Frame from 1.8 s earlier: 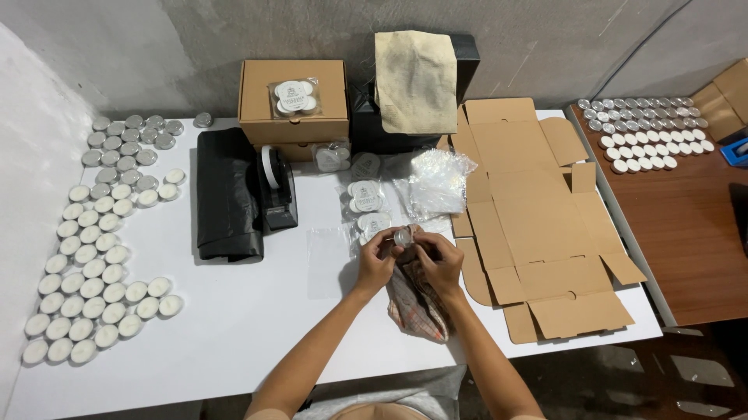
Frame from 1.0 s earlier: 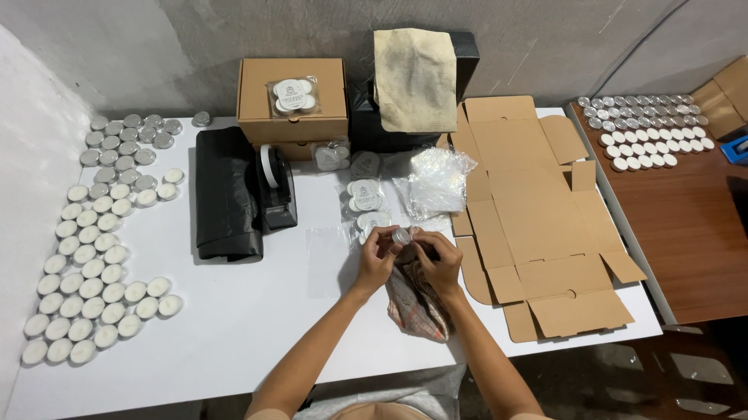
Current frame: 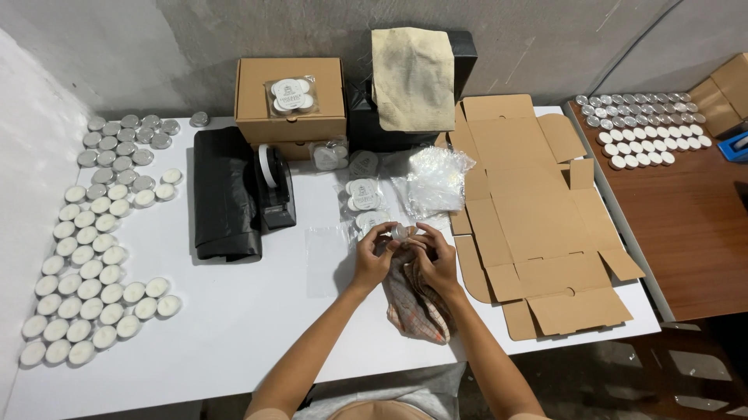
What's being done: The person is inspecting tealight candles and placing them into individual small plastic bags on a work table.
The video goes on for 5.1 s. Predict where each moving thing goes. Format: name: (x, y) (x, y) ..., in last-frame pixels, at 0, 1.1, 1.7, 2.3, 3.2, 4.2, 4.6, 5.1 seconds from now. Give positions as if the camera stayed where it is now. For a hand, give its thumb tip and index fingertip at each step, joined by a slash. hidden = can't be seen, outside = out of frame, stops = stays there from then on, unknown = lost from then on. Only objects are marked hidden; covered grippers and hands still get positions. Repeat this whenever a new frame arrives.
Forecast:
left hand: (400, 238)/(396, 223) (407, 247)/(409, 230) (408, 251)/(410, 231) (405, 246)/(406, 229) (402, 245)/(403, 232) (404, 246)/(404, 232) (405, 245)/(406, 232) (398, 237)/(399, 226)
right hand: (416, 243)/(418, 221) (413, 242)/(409, 234) (418, 238)/(409, 236) (415, 240)/(408, 240) (411, 236)/(412, 235) (409, 236)/(411, 232) (413, 238)/(407, 236) (403, 249)/(405, 246)

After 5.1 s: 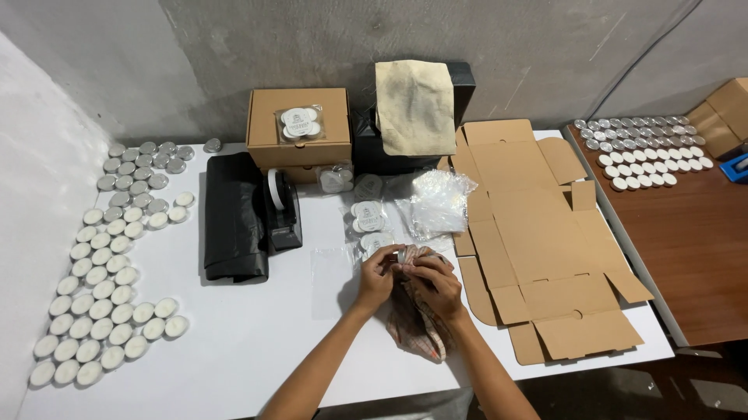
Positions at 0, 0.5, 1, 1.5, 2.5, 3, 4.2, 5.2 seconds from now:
tealight candle in metal cup: (401, 257) (410, 262) (405, 259) (416, 264) (408, 258) (401, 256) (405, 258) (407, 259)
left hand: (402, 259)/(404, 248) (412, 266)/(414, 254) (407, 263)/(408, 247) (415, 271)/(415, 251) (410, 266)/(408, 249) (401, 258)/(401, 245) (408, 264)/(407, 252) (409, 264)/(406, 250)
right hand: (407, 270)/(410, 267) (418, 256)/(419, 251) (414, 261)/(412, 247) (417, 252)/(412, 250) (415, 263)/(408, 259) (406, 266)/(405, 266) (417, 259)/(410, 260) (418, 259)/(412, 261)

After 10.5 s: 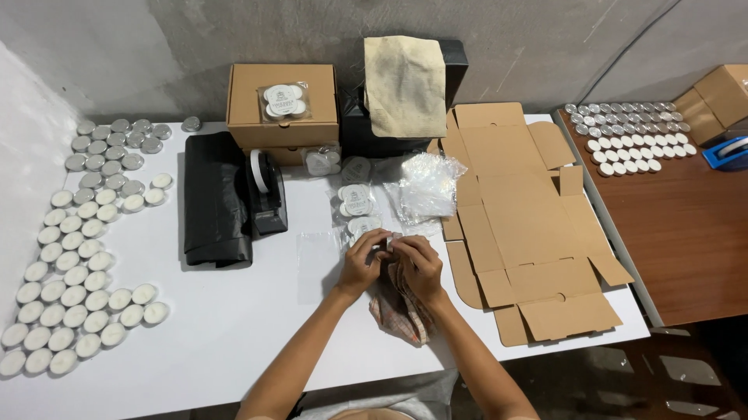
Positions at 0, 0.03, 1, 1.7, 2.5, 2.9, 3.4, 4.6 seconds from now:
right hand: (398, 242)/(392, 242) (400, 241)/(392, 240) (398, 239)/(399, 226) (397, 241)/(394, 237) (394, 248)/(390, 246) (396, 248)/(393, 244) (409, 233)/(400, 235) (406, 233)/(395, 235)

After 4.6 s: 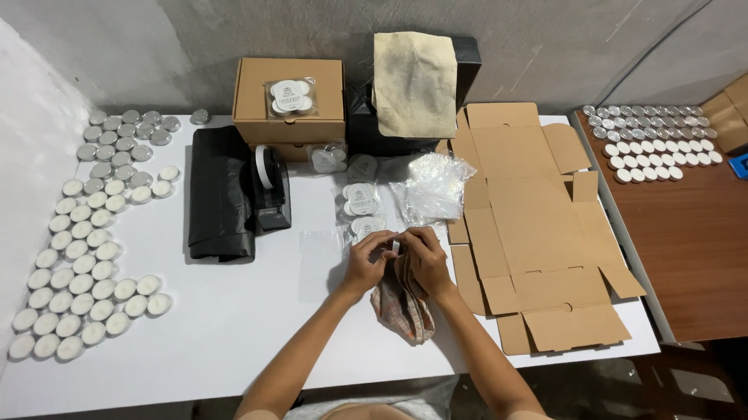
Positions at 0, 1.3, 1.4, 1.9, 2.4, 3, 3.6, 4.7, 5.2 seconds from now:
right hand: (410, 235)/(399, 236) (406, 244)/(399, 245) (408, 240)/(400, 240) (396, 256)/(393, 254) (411, 241)/(411, 240) (411, 239)/(403, 235) (399, 252)/(395, 252) (406, 241)/(398, 240) (406, 242)/(403, 236)

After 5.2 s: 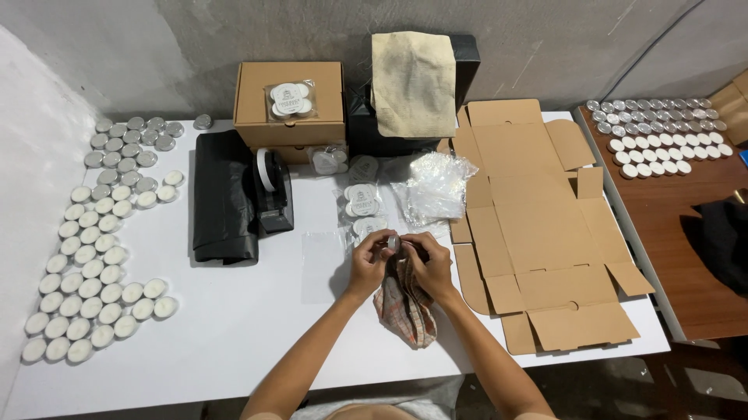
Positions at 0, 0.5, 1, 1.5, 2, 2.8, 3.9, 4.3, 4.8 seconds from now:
right hand: (406, 242)/(403, 236) (400, 250)/(400, 248) (398, 253)/(398, 240) (402, 253)/(393, 251) (406, 245)/(403, 243) (398, 252)/(397, 245) (404, 242)/(403, 239) (400, 237)/(398, 235) (391, 253)/(390, 252)

